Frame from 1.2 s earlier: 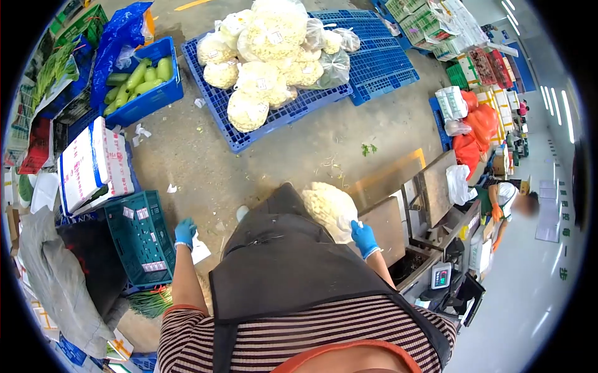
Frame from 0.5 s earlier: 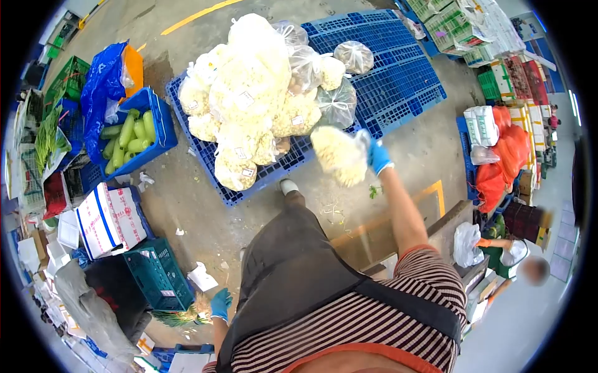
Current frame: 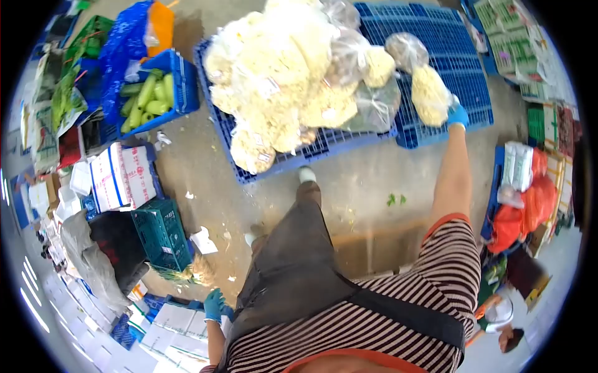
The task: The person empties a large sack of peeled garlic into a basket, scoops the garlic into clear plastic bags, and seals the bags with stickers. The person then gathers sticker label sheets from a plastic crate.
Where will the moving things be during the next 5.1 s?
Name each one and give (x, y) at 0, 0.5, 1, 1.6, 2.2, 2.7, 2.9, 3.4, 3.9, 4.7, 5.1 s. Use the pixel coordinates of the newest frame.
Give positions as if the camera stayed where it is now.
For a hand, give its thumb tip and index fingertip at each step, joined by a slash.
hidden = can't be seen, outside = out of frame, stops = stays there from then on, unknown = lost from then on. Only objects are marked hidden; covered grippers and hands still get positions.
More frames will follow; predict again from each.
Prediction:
clear bag of peeled garlic: (431, 95) (418, 102) stops
strip of four barcode labels: (168, 250) (168, 250) (168, 250) (168, 250) (168, 250) (168, 250) (163, 224) (157, 236) (171, 271) (173, 278) (160, 278)
strip of five barcode labels: hidden hidden (171, 252) (171, 252) (171, 252) (171, 252) (171, 252) (171, 252) (171, 252) (152, 260) (117, 270)
left hand: (220, 293)/(220, 289) (234, 298)/(234, 294) (243, 306)/(244, 302) (226, 309)/(227, 306) (187, 285)/(188, 282) (197, 280)/(199, 278) (201, 279)/(202, 279) (191, 279)/(192, 278) (172, 270)/(174, 268) (178, 274)/(180, 273) (151, 282)/(152, 280)
right hand: (451, 99)/(447, 99) (314, 184)/(313, 181) (277, 200)/(279, 202) (168, 261)/(170, 258) (148, 235)/(150, 233) (164, 222)/(162, 214) (169, 221)/(165, 214) (160, 230)/(161, 228) (167, 265)/(170, 264) (152, 263)/(152, 260) (118, 274)/(116, 268)

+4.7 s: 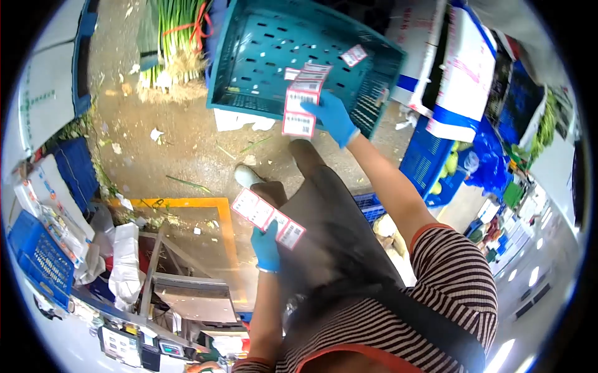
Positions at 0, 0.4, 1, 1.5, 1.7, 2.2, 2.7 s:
strip of four barcode labels: (268, 219) (322, 260) (380, 312) (447, 288) (456, 277) (494, 248) (487, 257)
strip of five barcode labels: (305, 96) (465, 234) (427, 348) (449, 333) (456, 325) (459, 321) (473, 305)
left hand: (274, 223)/(271, 217) (329, 264)/(327, 253) (379, 318)/(381, 308) (444, 295)/(446, 286) (455, 282)/(457, 273) (492, 254)/(493, 246) (487, 261)/(487, 256)
right hand: (304, 103)/(302, 89) (455, 270)/(470, 225) (418, 361)/(435, 340) (443, 342)/(450, 330) (452, 333)/(457, 322) (458, 323)/(457, 321) (473, 307)/(471, 306)

